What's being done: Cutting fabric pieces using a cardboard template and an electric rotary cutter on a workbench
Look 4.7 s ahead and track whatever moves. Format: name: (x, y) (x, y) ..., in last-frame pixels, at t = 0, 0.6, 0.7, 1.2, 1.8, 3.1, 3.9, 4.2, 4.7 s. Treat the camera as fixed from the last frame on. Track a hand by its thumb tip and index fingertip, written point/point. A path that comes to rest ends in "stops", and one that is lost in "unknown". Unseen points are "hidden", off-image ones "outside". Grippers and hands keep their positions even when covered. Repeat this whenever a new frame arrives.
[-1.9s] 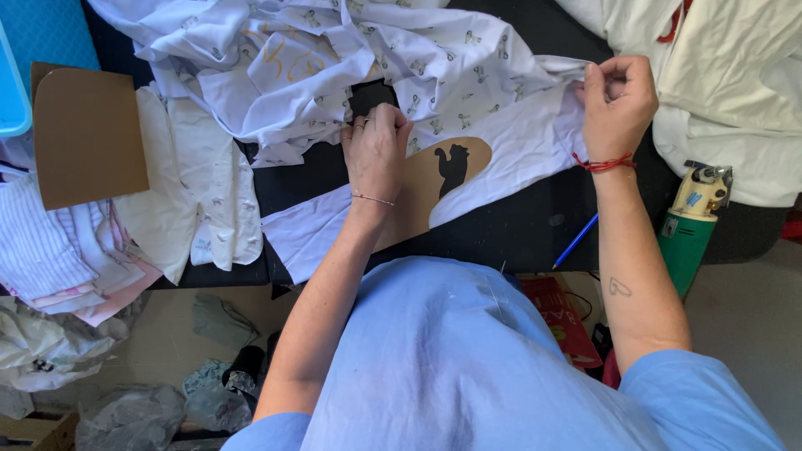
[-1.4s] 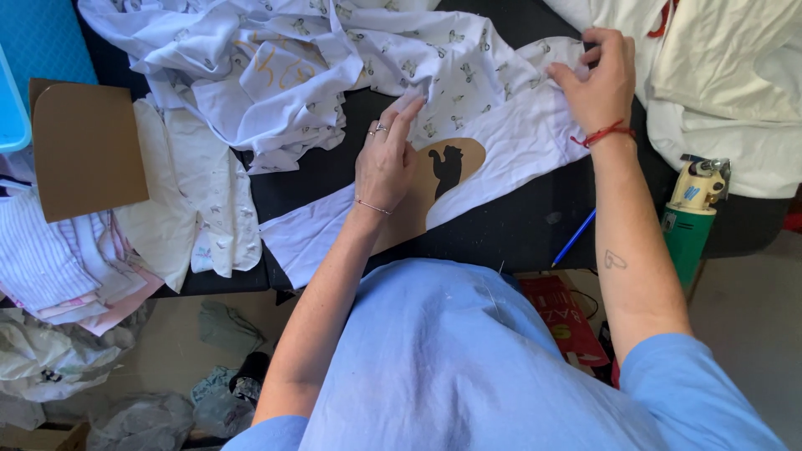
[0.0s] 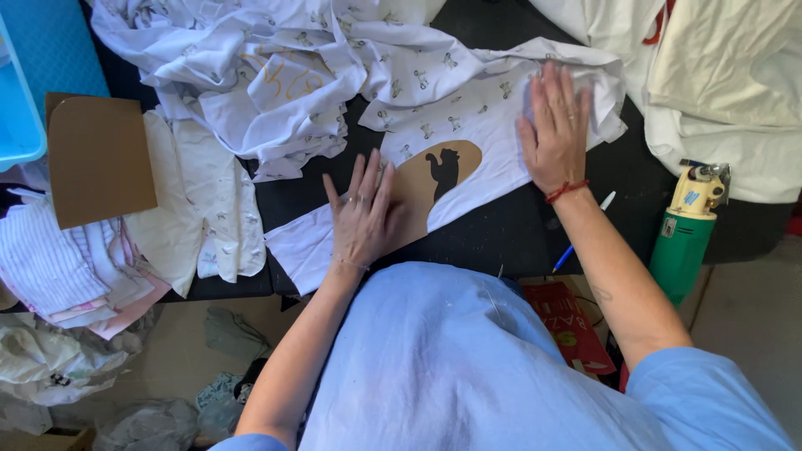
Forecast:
white printed fabric: (439, 106) (429, 114) (425, 112) (428, 118) (446, 137) (400, 124) stops
curved cardboard template with black figure: (420, 188) (420, 188) (420, 188) (411, 200) (458, 223) (448, 195) (447, 162) (447, 163) (464, 145)
left hand: (403, 205)/(389, 166) (284, 243)/(279, 240) (285, 238)/(270, 232) (276, 241)/(266, 247) (297, 332)/(298, 323) (388, 235)/(374, 225) (394, 227)/(375, 226) (390, 223)/(384, 220) (444, 191)/(469, 165)
right hand: (514, 120)/(529, 82) (534, 107)/(522, 89) (527, 109)/(524, 89) (556, 144)/(559, 137) (612, 171)/(614, 160) (513, 188)/(523, 174) (507, 125)/(507, 101) (507, 125)/(512, 98) (591, 156)/(607, 157)

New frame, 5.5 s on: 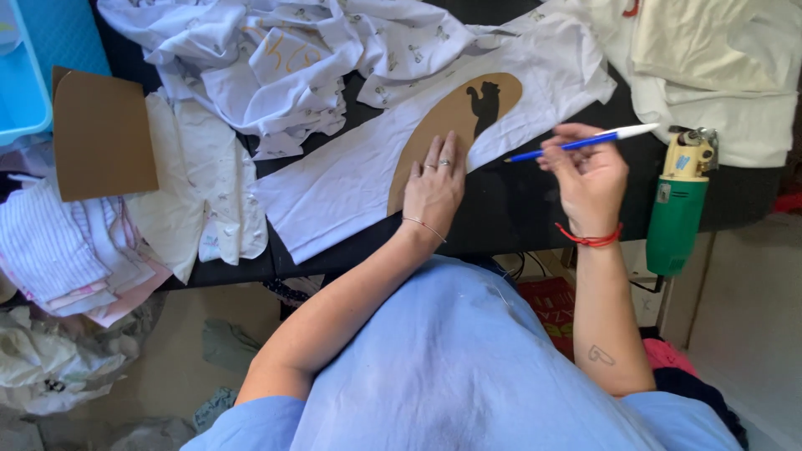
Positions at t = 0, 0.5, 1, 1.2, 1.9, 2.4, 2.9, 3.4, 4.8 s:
curved cardboard template with black figure: (449, 132) (449, 132) (449, 132) (449, 132) (449, 132) (449, 132) (449, 132) (460, 122) (233, 50)
blue pen with white cap: (583, 142) (385, 184) (413, 127) (449, 96) (546, 77) (548, 125) (496, 190) (580, 193) (580, 193)
green electric rotary cutter: (679, 200) (679, 200) (679, 200) (679, 200) (679, 200) (679, 200) (679, 200) (679, 200) (503, 231)
left hand: (457, 177)/(461, 151) (458, 201)/(460, 181) (454, 188)/(463, 159) (450, 185)/(461, 153) (466, 132)/(489, 110) (477, 118)/(509, 90) (477, 120)/(498, 97) (445, 168)/(455, 142) (433, 192)/(449, 178)
right hand: (547, 147)/(566, 131) (392, 198)/(390, 188) (410, 142)/(409, 135) (440, 106)/(442, 104) (525, 77)/(527, 72) (533, 116)/(540, 106) (481, 181)/(482, 174) (616, 202)/(639, 201) (470, 239)/(505, 220)

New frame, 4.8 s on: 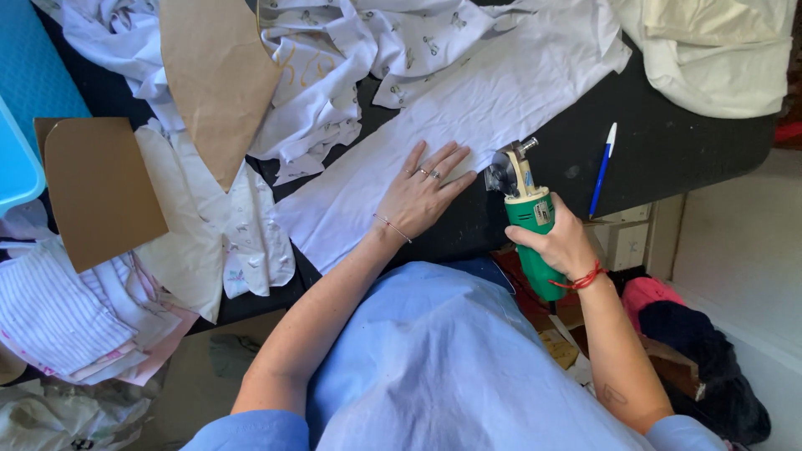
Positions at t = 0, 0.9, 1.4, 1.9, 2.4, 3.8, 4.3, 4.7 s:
green electric rotary cutter: (531, 219) (505, 198) (504, 171) (530, 147) (568, 125) (603, 37) (580, 16) (558, 16)
left hand: (456, 189)/(472, 174) (452, 184)/(459, 176) (449, 183)/(457, 175) (451, 183)/(458, 174) (446, 184)/(455, 180) (330, 235)/(327, 224) stops
right hand: (503, 233)/(530, 207) (461, 193)/(490, 191) (483, 143)/(496, 165) (510, 120)/(521, 141) (519, 129)/(546, 126) (606, 78)/(590, 33) (602, 53)/(569, 17) (585, 47)/(550, 15)

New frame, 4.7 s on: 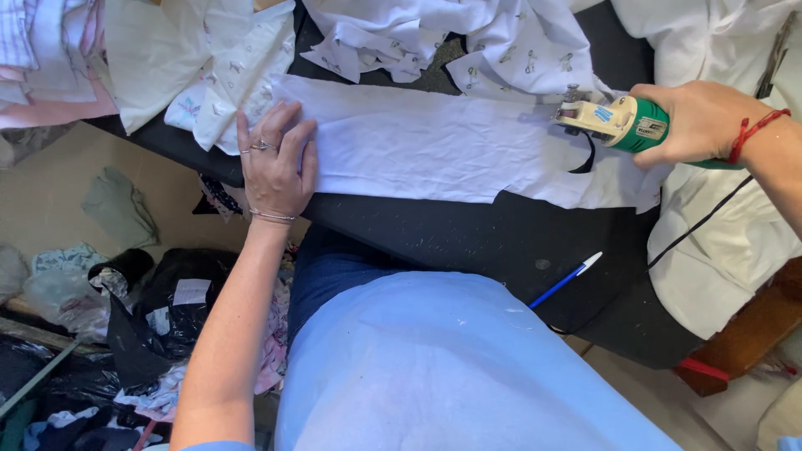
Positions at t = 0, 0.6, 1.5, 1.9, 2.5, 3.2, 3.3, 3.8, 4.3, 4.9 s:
green electric rotary cutter: (639, 125) (587, 112) (491, 127) (452, 150) (460, 199) (620, 306) (620, 309) (573, 287) (573, 303) (573, 303)
curved white fabric piece: hidden hidden hidden hidden hidden (498, 163) (498, 163) (481, 163) (306, 173) (98, 34)
left hand: (311, 136)/(314, 124) (303, 141)/(308, 131) (291, 149)/(299, 139) (290, 148)/(297, 139) (291, 145)/(300, 137) (411, 195)/(402, 191) (414, 190)/(403, 186) (416, 193)/(418, 187) (223, 142)/(226, 160) outside
right hand: (641, 165)/(634, 119) (599, 145)/(587, 103) (521, 149)/(492, 108) (487, 163)/(466, 133) (470, 231)/(449, 175) (583, 300)/(633, 323) (578, 300)/(633, 325) (537, 282)/(594, 296) (512, 231)/(549, 214) (493, 227)/(501, 214)

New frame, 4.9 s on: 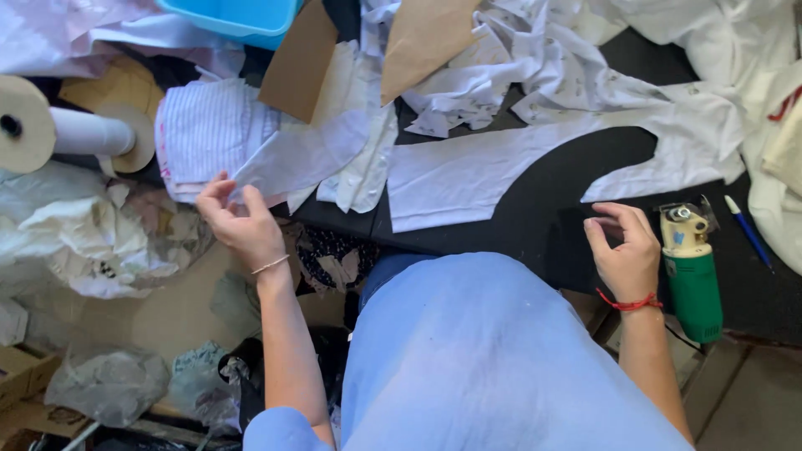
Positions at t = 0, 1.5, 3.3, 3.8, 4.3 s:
white printed fabric: (564, 106) (572, 80) (516, 149) (545, 98) (543, 129)
curved white fabric piece: (301, 153) (281, 165) stops
left hand: (252, 190)/(244, 186) (628, 169)/(640, 130) (579, 214)/(621, 202) outside (361, 139)/(366, 118)
right hand: (591, 220)/(595, 208) (689, 176)/(699, 178) (606, 232)/(605, 198) unknown

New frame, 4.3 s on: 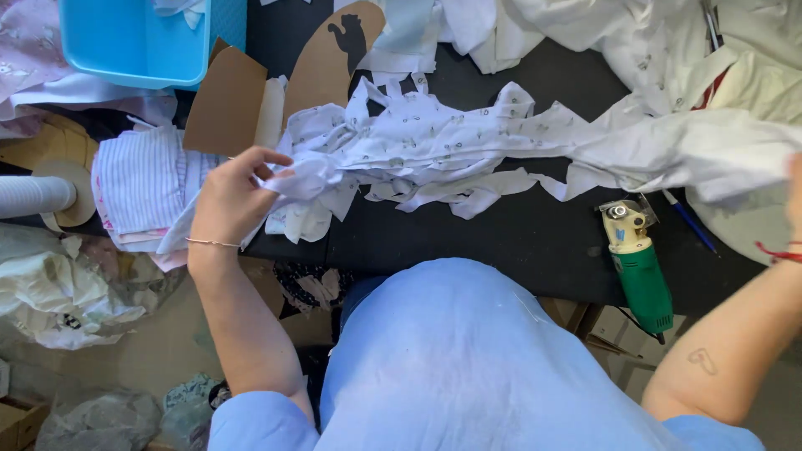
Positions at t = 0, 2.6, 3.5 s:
white printed fabric: (476, 144) (520, 170) (532, 162)
left hand: (283, 181)/(286, 160) (388, 234)/(395, 230) (466, 192)/(427, 153)

